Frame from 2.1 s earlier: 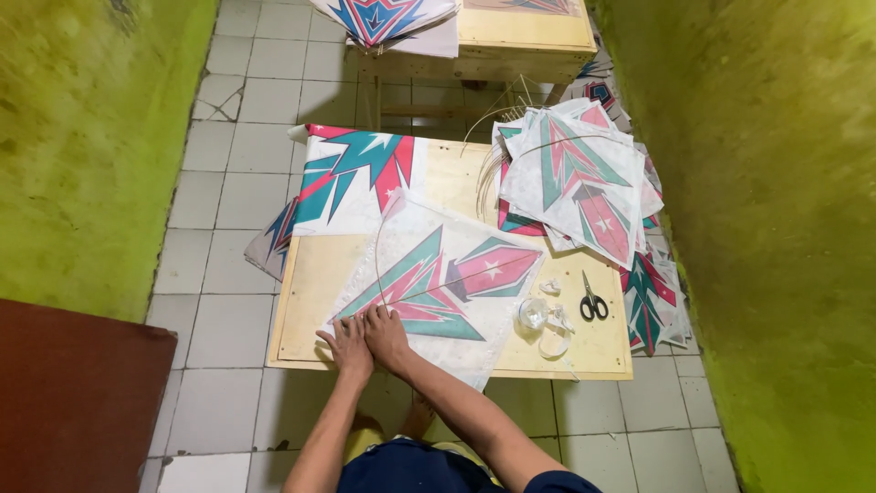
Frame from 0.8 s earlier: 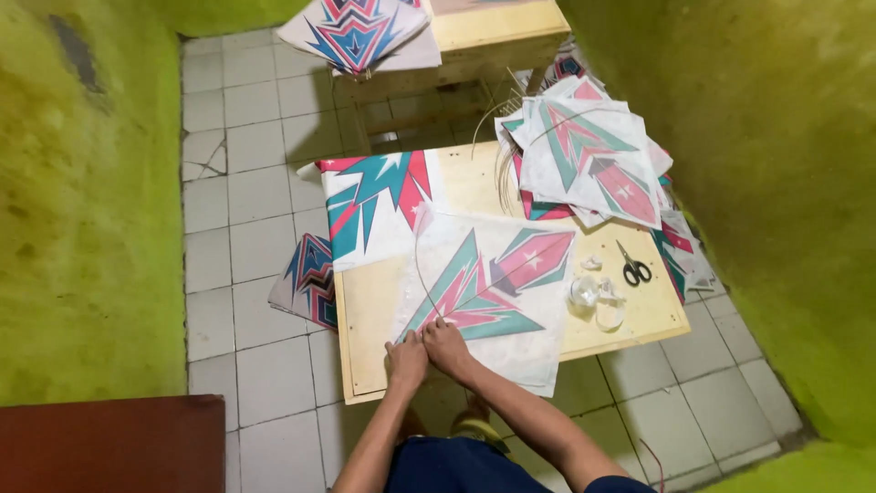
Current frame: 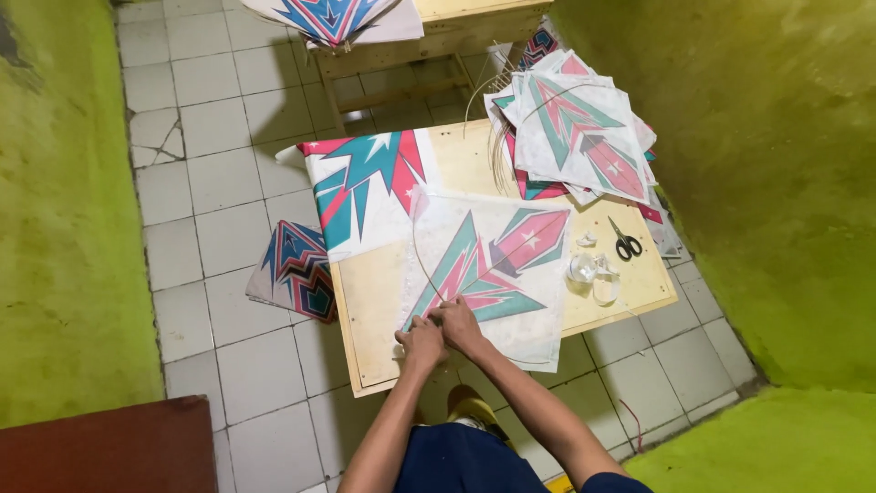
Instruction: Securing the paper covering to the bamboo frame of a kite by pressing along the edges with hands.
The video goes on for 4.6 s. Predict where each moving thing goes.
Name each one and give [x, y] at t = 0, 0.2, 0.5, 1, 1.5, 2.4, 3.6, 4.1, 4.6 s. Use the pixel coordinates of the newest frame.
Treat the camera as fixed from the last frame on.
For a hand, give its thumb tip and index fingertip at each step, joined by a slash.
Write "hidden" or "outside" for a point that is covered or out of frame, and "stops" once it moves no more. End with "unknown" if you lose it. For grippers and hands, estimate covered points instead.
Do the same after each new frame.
white paper kite with teal and pink design on a bamboo frame: [482, 278] [484, 276] [490, 272] [493, 269] [490, 273] [457, 287] [431, 282] [422, 285] [417, 273]
left hand: [444, 334]/[424, 323] [448, 331]/[429, 321] [439, 331]/[428, 319] [453, 326]/[439, 309] [463, 308]/[458, 302] [425, 325]/[414, 325] [397, 318]/[388, 313] [393, 322]/[382, 312] [398, 316]/[388, 305]
right hand: [436, 323]/[429, 318] [441, 327]/[428, 312] [453, 321]/[438, 302] [563, 331]/[552, 316] [568, 354]/[564, 347] [534, 308]/[540, 321] [512, 320]/[516, 313] [532, 328]/[532, 328] [558, 343]/[551, 351]

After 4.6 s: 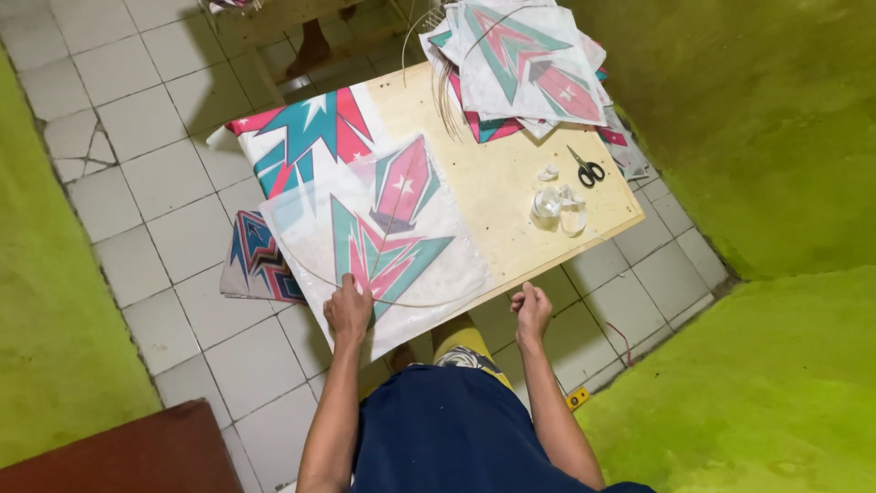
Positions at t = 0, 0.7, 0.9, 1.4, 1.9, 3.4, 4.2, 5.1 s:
white paper kite with teal and pink design on a bamboo frame: [379, 242] [385, 209] stops
left hand: [365, 289]/[354, 281] [386, 261]/[384, 261] [392, 287]/[393, 289] [426, 352]/[437, 353] [409, 351]/[410, 350] [456, 325]/[436, 323] [477, 284]/[472, 277] [451, 299]/[448, 311]
right hand: [528, 285]/[522, 294] [538, 264]/[543, 262] [536, 248]/[536, 250] [518, 251]/[504, 254] [465, 287]/[458, 283] [442, 324]/[444, 323] [467, 277]/[466, 284] [448, 301]/[447, 313]

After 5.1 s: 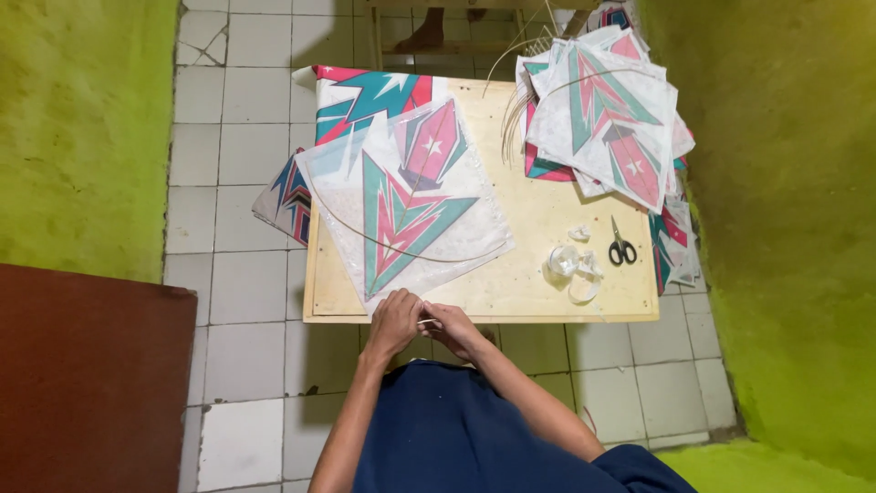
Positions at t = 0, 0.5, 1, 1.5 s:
left hand: [423, 302]/[417, 312] [383, 329]/[375, 326] [391, 305]/[384, 316] [445, 301]/[437, 292]
right hand: [421, 303]/[416, 313] [383, 322]/[379, 328] [411, 297]/[410, 317] [442, 293]/[438, 300]

